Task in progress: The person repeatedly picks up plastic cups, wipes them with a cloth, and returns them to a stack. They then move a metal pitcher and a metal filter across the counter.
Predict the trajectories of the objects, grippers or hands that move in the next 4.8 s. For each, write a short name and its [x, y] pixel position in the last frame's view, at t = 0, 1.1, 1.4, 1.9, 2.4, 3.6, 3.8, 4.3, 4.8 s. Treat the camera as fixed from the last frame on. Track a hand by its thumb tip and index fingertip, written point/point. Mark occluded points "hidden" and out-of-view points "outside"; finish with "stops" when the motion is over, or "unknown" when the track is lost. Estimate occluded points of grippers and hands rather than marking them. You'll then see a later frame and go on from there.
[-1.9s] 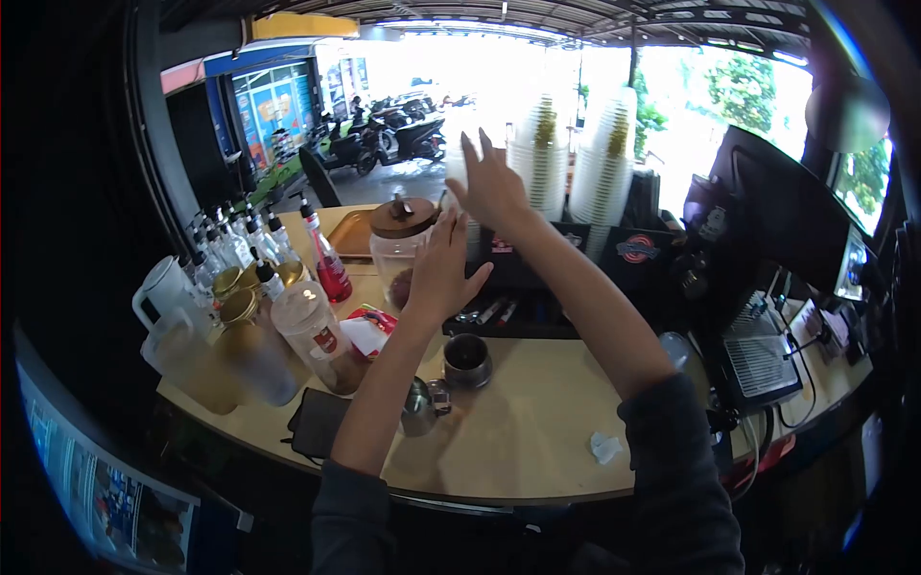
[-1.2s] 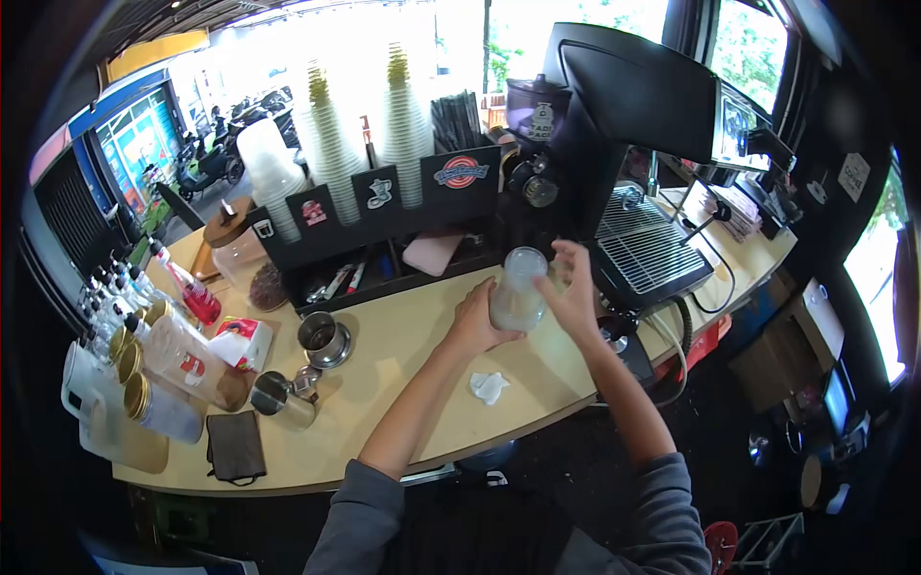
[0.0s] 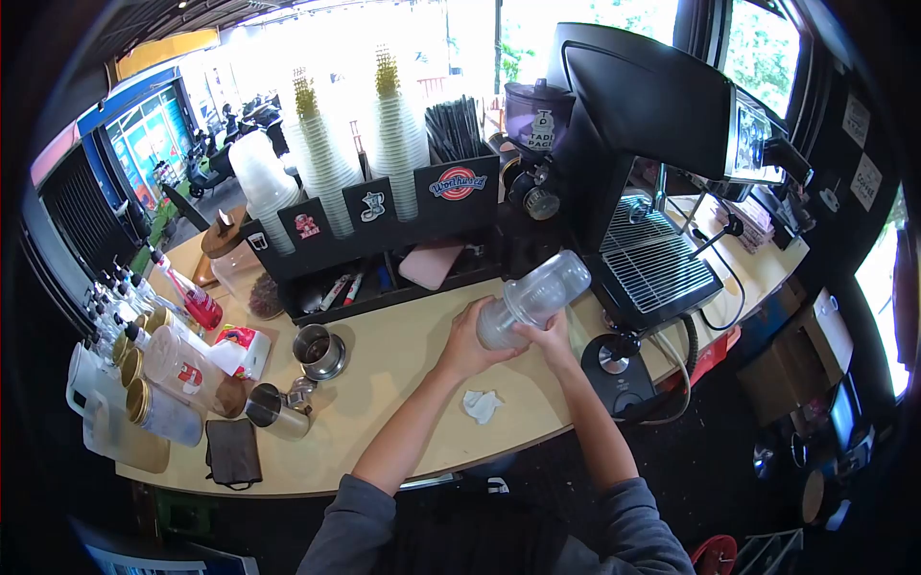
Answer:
clear plastic cup: [548, 287] [290, 289] [188, 163] [244, 158] [254, 161] stops
clear plastic cup: [499, 325] [372, 406] [372, 406] hidden hidden [492, 313] [498, 305] [525, 299] [577, 289]
left hand: [517, 349]/[492, 294] [285, 310]/[255, 267] [255, 251]/[216, 225] [270, 245]/[241, 219] [265, 239]/[240, 214] [463, 303]/[464, 283] [463, 303]/[460, 282] [499, 331]/[480, 293] [490, 335]/[465, 297]
right hand: [513, 323]/[533, 284] [293, 304]/[315, 198] [195, 161]/[194, 100] [217, 153]/[228, 119] [228, 164]/[239, 126] [478, 343]/[517, 282] [480, 343]/[507, 290] [496, 338]/[502, 301] [535, 310]/[562, 280]

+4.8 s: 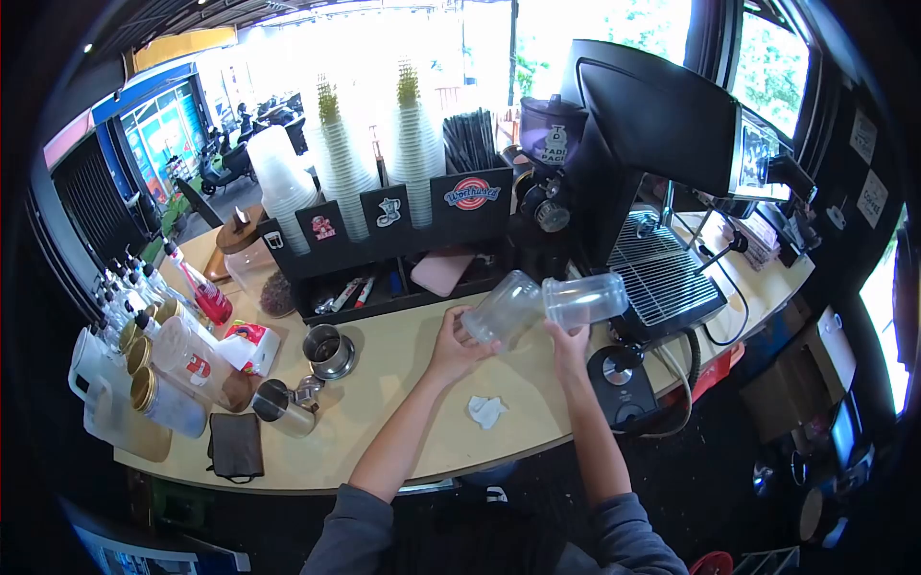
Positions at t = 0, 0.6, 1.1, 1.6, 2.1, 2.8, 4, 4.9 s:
clear plastic cup: [584, 300] [561, 320] [409, 298] [220, 130] [265, 141] [272, 152] stops
clear plastic cup: [502, 310] [488, 321] [471, 325] [455, 329] [455, 329] [455, 329] [485, 305] [459, 309]
left hand: [498, 342]/[474, 304] [487, 328]/[457, 288] [369, 306]/[369, 293] [244, 209]/[228, 198] [269, 173]/[235, 161] [271, 180]/[236, 161] [485, 292]/[460, 270] [483, 318]/[457, 289]
right hand: [542, 319]/[570, 291] [512, 338]/[559, 285] [420, 318]/[466, 245] [225, 135]/[234, 73] [231, 143]/[246, 111] [244, 150]/[251, 114] [530, 303]/[529, 295] [499, 336]/[495, 314]

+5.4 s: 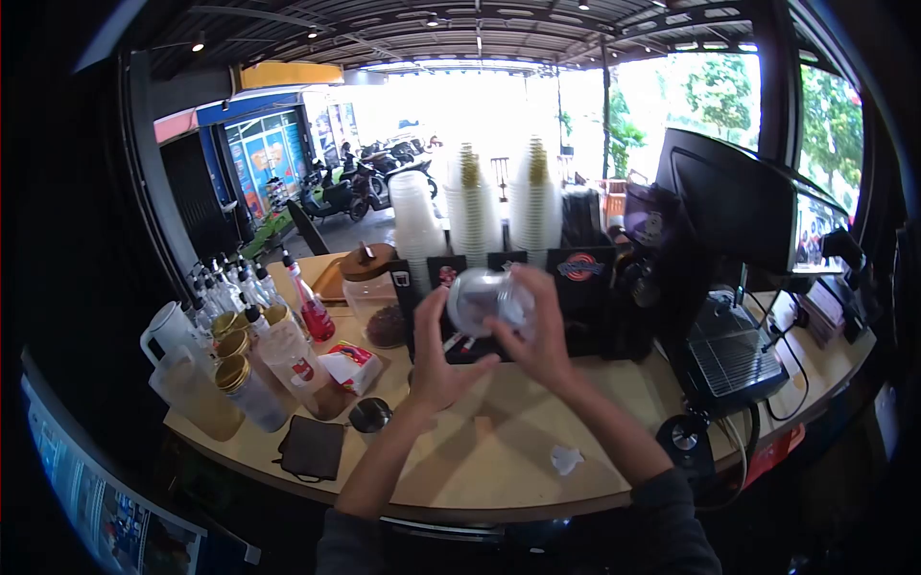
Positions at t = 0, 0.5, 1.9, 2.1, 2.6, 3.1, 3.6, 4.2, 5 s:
clear plastic cup: [489, 302] [399, 182] [407, 216] stops
steel milk pitcher: [373, 421] [373, 421] [373, 421] [373, 421] [373, 421] [384, 422] [399, 414] stops
left hand: [490, 347]/[446, 288] [417, 289]/[400, 255] [412, 293]/[392, 254] [405, 306]/[387, 269] [373, 423]/[339, 386] [402, 432]/[367, 400] [394, 427]/[362, 392] [325, 375]/[284, 363] [331, 387]/[299, 367]
right hand: [494, 319]/[515, 268] [373, 156]/[383, 119] [389, 212]/[399, 160] [386, 244]/[387, 192] [405, 409]/[405, 389] [413, 420]/[413, 416] [429, 417]/[430, 413] [423, 420]/[424, 418] [425, 418]/[423, 416]

